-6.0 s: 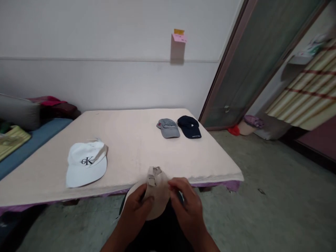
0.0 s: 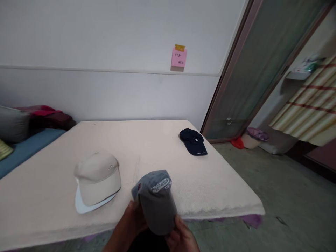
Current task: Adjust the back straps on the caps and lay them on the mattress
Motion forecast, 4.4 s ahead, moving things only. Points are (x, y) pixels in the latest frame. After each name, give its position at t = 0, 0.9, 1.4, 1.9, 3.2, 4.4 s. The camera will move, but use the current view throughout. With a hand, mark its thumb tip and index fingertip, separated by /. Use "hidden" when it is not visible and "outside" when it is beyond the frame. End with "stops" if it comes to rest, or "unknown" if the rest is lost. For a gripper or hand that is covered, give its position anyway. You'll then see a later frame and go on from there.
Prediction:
grey cap with white lettering: (156, 199) (141, 226) outside outside outside outside
left hand: (130, 198)/(141, 200) (136, 227)/(143, 219) outside outside outside outside
right hand: (174, 216)/(172, 213) (184, 234)/(181, 229) outside outside outside outside

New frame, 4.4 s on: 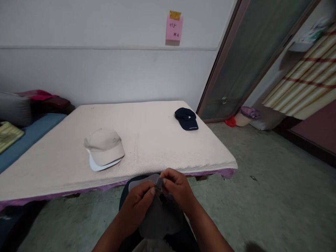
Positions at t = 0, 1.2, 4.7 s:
grey cap with white lettering: (158, 212) (142, 203) (107, 144)
navy baseball cap: (186, 118) (186, 118) (168, 143)
left hand: (156, 187)/(161, 196) (125, 167)/(127, 166) unknown
right hand: (163, 182)/(161, 184) (166, 202)/(160, 195) (182, 168)/(184, 174)

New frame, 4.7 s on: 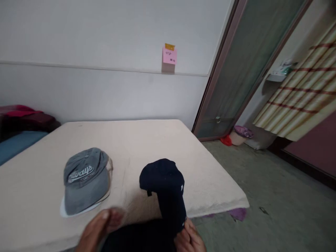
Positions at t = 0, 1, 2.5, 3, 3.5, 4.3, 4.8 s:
navy baseball cap: (165, 189) (153, 242) hidden outside outside hidden hidden
right hand: (185, 221)/(187, 231) (159, 240)/(157, 240) outside outside outside/(177, 229) (147, 229)/(144, 225) (147, 225)/(146, 223)

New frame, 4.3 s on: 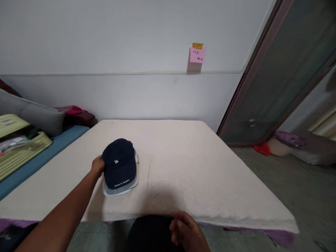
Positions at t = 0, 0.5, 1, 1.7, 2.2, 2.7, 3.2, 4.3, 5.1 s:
navy baseball cap: hidden hidden (117, 168) (117, 168) (117, 168) (117, 168) (117, 168) (113, 161) (172, 178)
right hand: (177, 219)/(172, 215) (176, 216)/(173, 214) (176, 221)/(174, 218) (321, 181)/(244, 207) outside/(260, 232) (187, 204)/(184, 212) (189, 219)/(187, 224) (213, 232)/(210, 234) (198, 166)/(187, 166)

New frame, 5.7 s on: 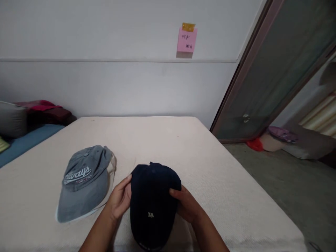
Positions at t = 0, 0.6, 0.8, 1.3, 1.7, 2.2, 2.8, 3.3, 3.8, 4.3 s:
navy baseball cap: (154, 204) (135, 213) (140, 217) (145, 231) (146, 234) (146, 236) stops
left hand: (132, 178)/(138, 173) (124, 195)/(132, 189) (136, 192)/(138, 184) unknown
right hand: (171, 190)/(164, 180) (166, 181)/(158, 179) (162, 191)/(161, 187) (169, 181)/(166, 179) (171, 175)/(166, 179) (161, 184)/(161, 192) (158, 192)/(159, 199) (159, 197)/(160, 201) stops

